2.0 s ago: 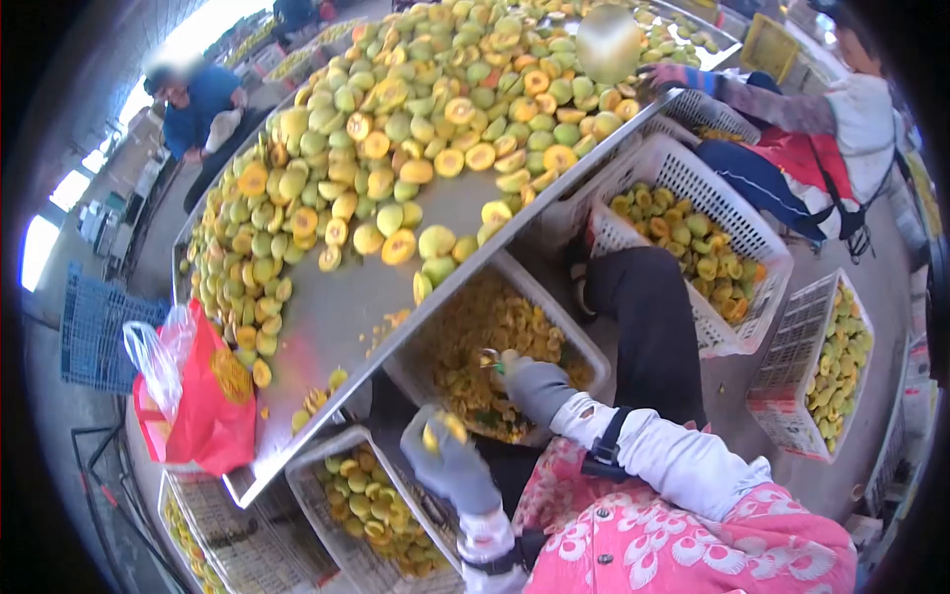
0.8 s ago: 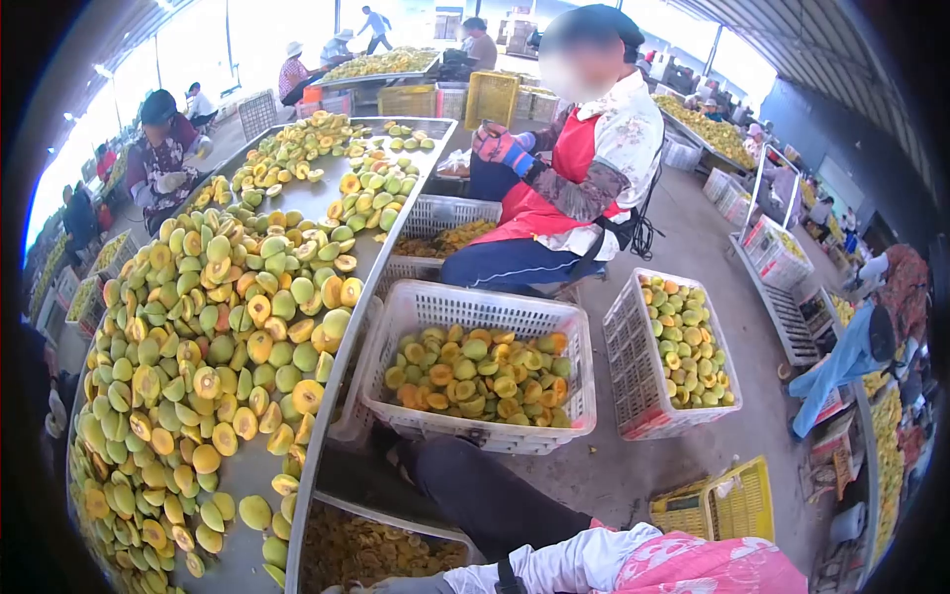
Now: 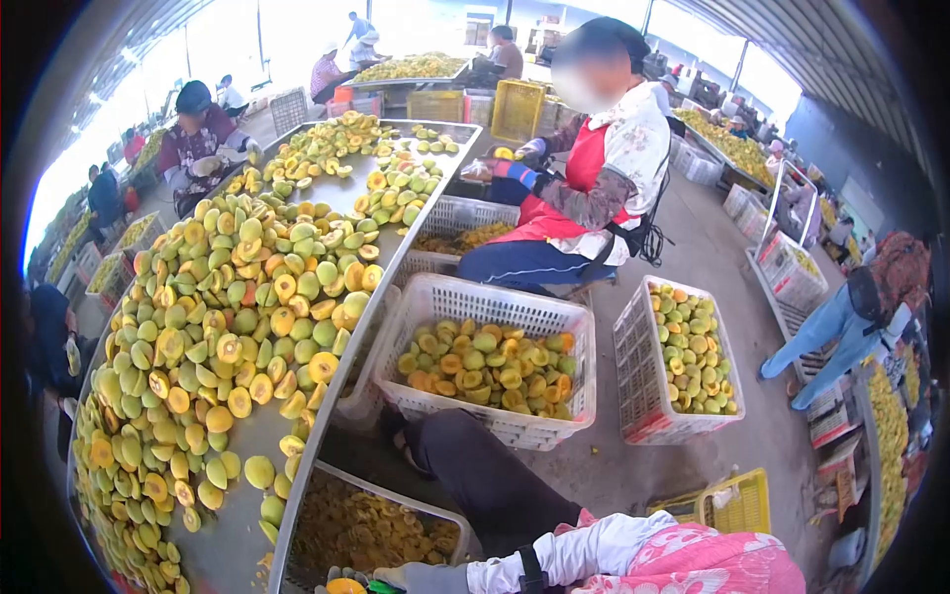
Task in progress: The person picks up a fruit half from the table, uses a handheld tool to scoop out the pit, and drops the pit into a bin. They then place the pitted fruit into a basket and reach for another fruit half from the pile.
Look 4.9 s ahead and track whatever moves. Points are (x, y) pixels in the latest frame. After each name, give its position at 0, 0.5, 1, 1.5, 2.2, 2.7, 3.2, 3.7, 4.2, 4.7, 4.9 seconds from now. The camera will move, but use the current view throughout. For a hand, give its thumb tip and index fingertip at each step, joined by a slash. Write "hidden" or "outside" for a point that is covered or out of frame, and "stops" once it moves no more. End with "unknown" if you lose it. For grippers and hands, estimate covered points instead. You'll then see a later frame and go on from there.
green-handled pitting tool: (380, 587) (385, 593) outside outside outside (371, 550) (402, 539) outside outside stops
orange-fleshed peach half: (344, 587) outside outside outside outside outside hidden hidden hidden hidden hidden
yellow-green peach half: (270, 532) (270, 532) (270, 532) (270, 532) (270, 532) (270, 532) (265, 528) (320, 593) outside stops
left hand: (357, 593)/(315, 575) outside/(341, 573) outside/(330, 581) outside/(339, 584) outside outside (271, 528)/(253, 520) (295, 591)/(296, 562) outside/(307, 593) outside/(318, 588) outside/(314, 589)
right hand: outside/(379, 591) outside outside outside outside (381, 560)/(384, 549) (399, 549)/(408, 543) outside outside stops

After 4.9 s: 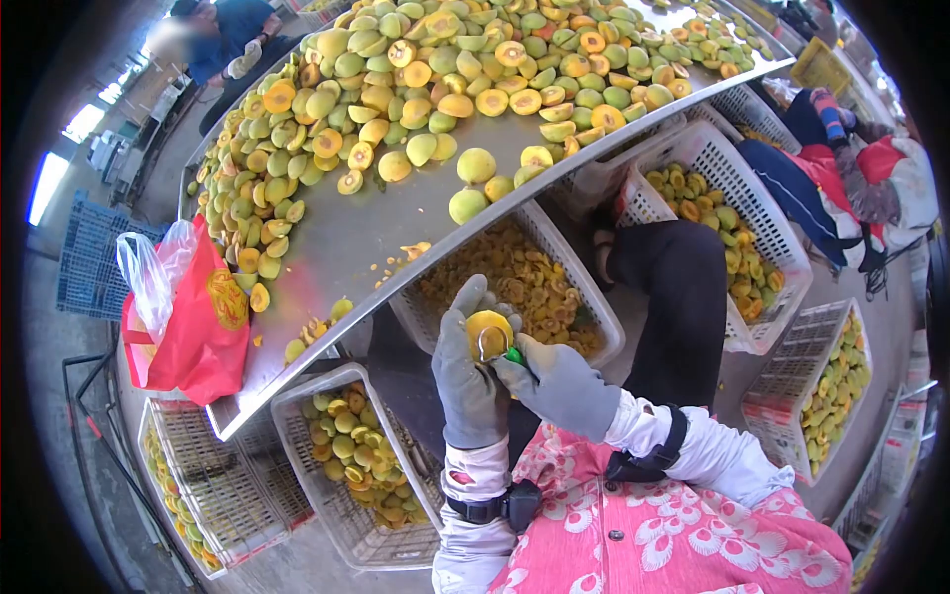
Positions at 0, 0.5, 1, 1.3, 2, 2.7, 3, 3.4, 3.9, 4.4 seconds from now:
green-handled pitting tool: (508, 353) (512, 365) (520, 348) (560, 320) (526, 301) (515, 346) (515, 349) (495, 341) (479, 365) (491, 362)
yellow-green peach half: (487, 334) (508, 338) hidden hidden hidden hidden hidden hidden hidden hidden
green-skinned peach half: (468, 205) (468, 205) (468, 205) (458, 185) (479, 257) (493, 317) (492, 329) (468, 314) (447, 345) (473, 332)
left hand: (441, 317)/(482, 290) (473, 318)/(511, 313) (362, 330)/(350, 317) (459, 182)/(443, 166) (426, 231)/(491, 232) (427, 329)/(485, 288) (446, 310)/(486, 305) (435, 324)/(457, 280) (393, 365)/(430, 312) (414, 301)/(497, 305)
right hand: (497, 367)/(513, 360) (513, 364)/(530, 408) (519, 351)/(529, 376) (548, 350)/(544, 340) (521, 315)/(535, 306) (498, 360)/(509, 342) (513, 363)/(523, 342) (481, 360)/(493, 343) (468, 381)/(477, 359) (475, 368)/(496, 414)

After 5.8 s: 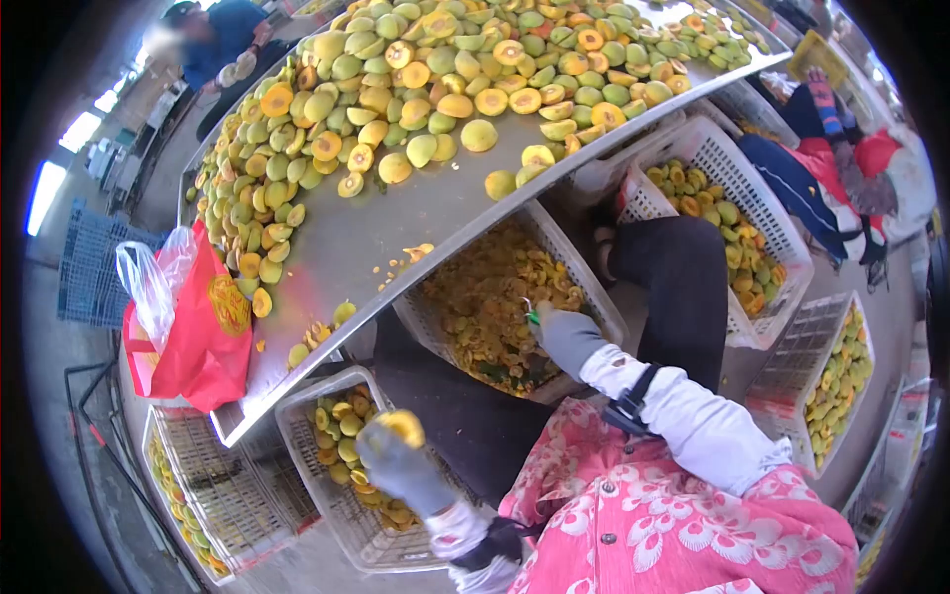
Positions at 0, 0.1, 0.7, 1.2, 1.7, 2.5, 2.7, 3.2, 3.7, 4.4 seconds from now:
green-handled pitting tool: (533, 316) (532, 324) (556, 303) (512, 326) (519, 346) (522, 348) (516, 351) (520, 324) (547, 307) (524, 359)
yellow peach half: (395, 168) (395, 168) (405, 176) (485, 306) (500, 318) (519, 328) (495, 324) hidden hidden hidden
small peach half: (350, 184) (350, 184) (350, 184) (350, 184) (350, 184) (350, 184) (350, 184) (350, 184) (358, 178) (489, 347)
left hand: (388, 423)/(382, 419) (344, 442)/(336, 442) (419, 184)/(403, 161) (449, 285)/(481, 262) (466, 295)/(497, 288) (487, 297)/(527, 292) (462, 306)/(501, 296) (312, 410)/(302, 405) (361, 184)/(345, 171) (449, 331)/(494, 310)
right hand: (536, 323)/(544, 320) (532, 330)/(543, 324) (547, 312)/(559, 312) (502, 341)/(512, 334) (506, 356)/(515, 382) (527, 346)/(551, 388) (524, 343)/(544, 387) (509, 328)/(523, 356) (536, 306)/(547, 342) (513, 367)/(523, 394)

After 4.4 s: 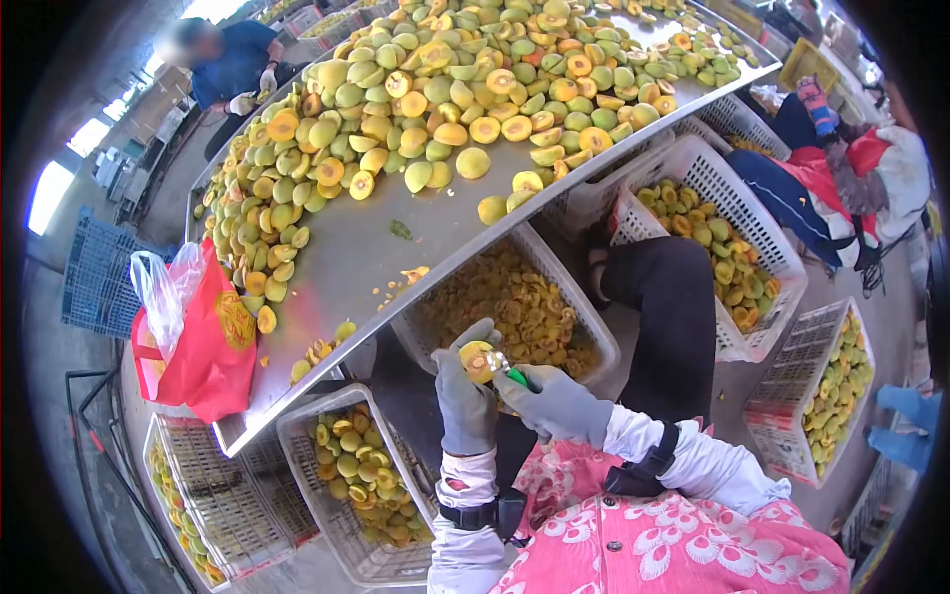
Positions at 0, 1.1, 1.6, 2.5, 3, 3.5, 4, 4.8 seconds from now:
green-handled pitting tool: (511, 373) (500, 402) (502, 406) (494, 365) (522, 339) (542, 333) (510, 307) (512, 354)
small peach half: (477, 361) (485, 380) (498, 389) (474, 365) hidden hidden hidden hidden
orange-fleshed peach half: (361, 184) (361, 184) (361, 184) (361, 184) (361, 184) (362, 183) (452, 229) (502, 327)
left hand: (440, 345)/(483, 328) (457, 354)/(494, 355) (464, 352)/(505, 368) (463, 351)/(462, 344) (333, 445)/(327, 445) (358, 192)/(343, 179) (441, 219)/(450, 213) (468, 305)/(502, 290)
right hand: (500, 380)/(511, 407) (490, 405)/(497, 431) (501, 415)/(527, 450) (505, 382)/(509, 363) (524, 350)/(536, 340) (532, 341)/(548, 342) (507, 320)/(515, 316) (505, 371)/(510, 382)

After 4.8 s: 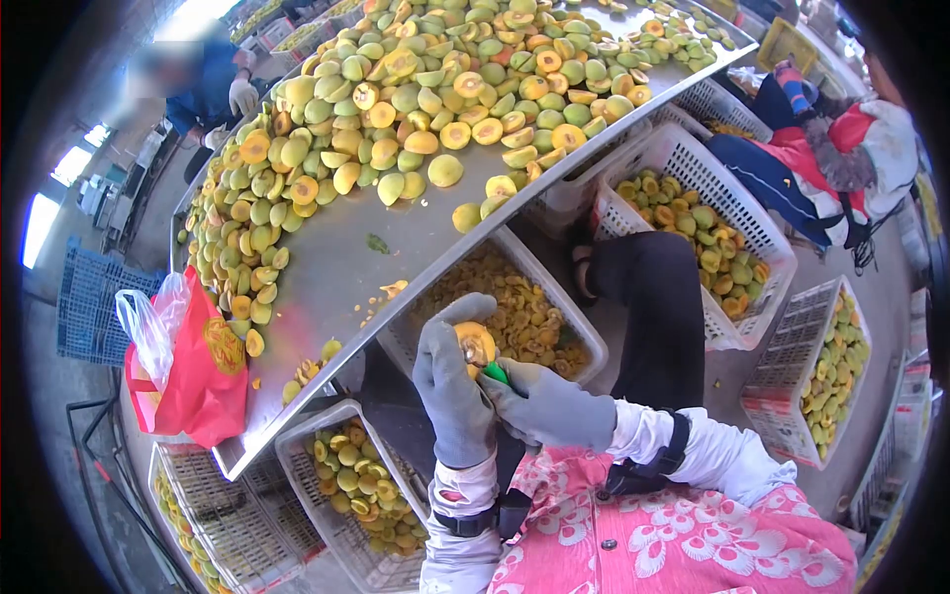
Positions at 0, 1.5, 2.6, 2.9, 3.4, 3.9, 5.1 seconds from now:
green-handled pitting tool: (490, 368) (515, 360) (491, 365) (487, 384) (502, 368) (544, 318) (483, 383)
yellow-green peach half: (390, 189) (390, 189) (390, 189) (390, 189) (390, 189) (466, 193) (464, 358)
yellow peach half: (411, 186) (411, 186) (462, 345) (473, 357) hidden hidden hidden
left hand: (438, 326)/(473, 306) (349, 316)/(343, 299) (410, 321)/(465, 306) (424, 347)/(464, 321) (331, 445)/(329, 439) (471, 187)/(465, 171) (396, 330)/(478, 340)
right hand: (483, 387)/(490, 396) (512, 368)/(527, 360) (483, 380)/(498, 372) (476, 393)/(490, 416) (499, 369)/(516, 403) (539, 318)/(537, 350) (470, 396)/(482, 420)

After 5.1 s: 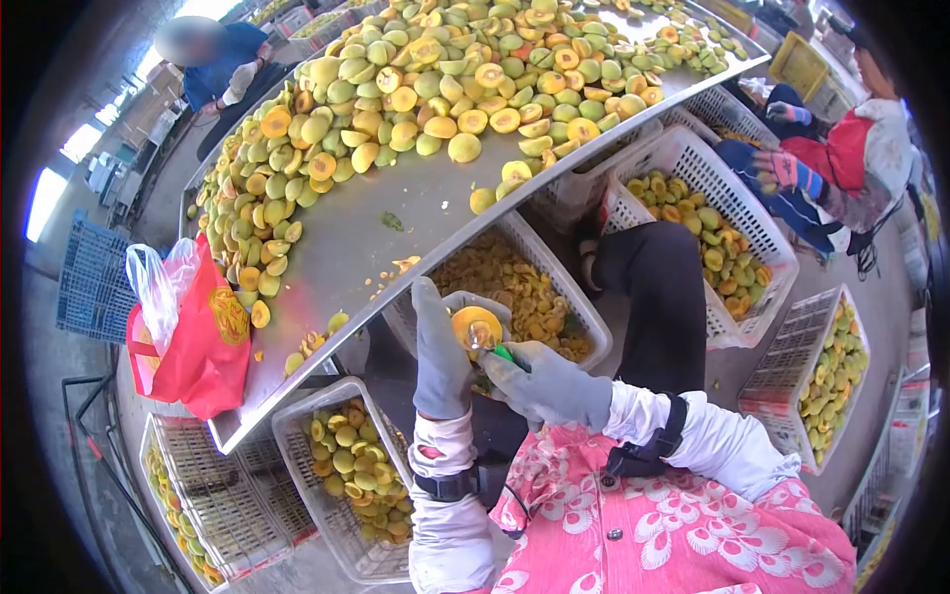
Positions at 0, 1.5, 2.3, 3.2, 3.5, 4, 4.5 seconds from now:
green-handled pitting tool: (496, 349) (497, 340) (557, 317) (518, 307) (522, 318) (523, 321) (521, 331)
yellow-green peach half: (475, 328) (466, 349) hidden hidden hidden hidden hidden
yellow-green peach half: (482, 200) (482, 200) (468, 184) (493, 283) (499, 291) (500, 295) (501, 309)
left hand: (416, 286)/(493, 306) (462, 339)/(462, 336) (474, 175)/(465, 167) (468, 247)/(500, 240) (429, 255)/(507, 260) (467, 267)/(506, 258) (471, 279)/(520, 287)
right hand: (482, 360)/(492, 388) (514, 345)/(521, 331) (547, 323)/(561, 326) (508, 317)/(515, 313) (513, 327)/(526, 319) (516, 319)/(512, 337) (526, 332)/(539, 373)

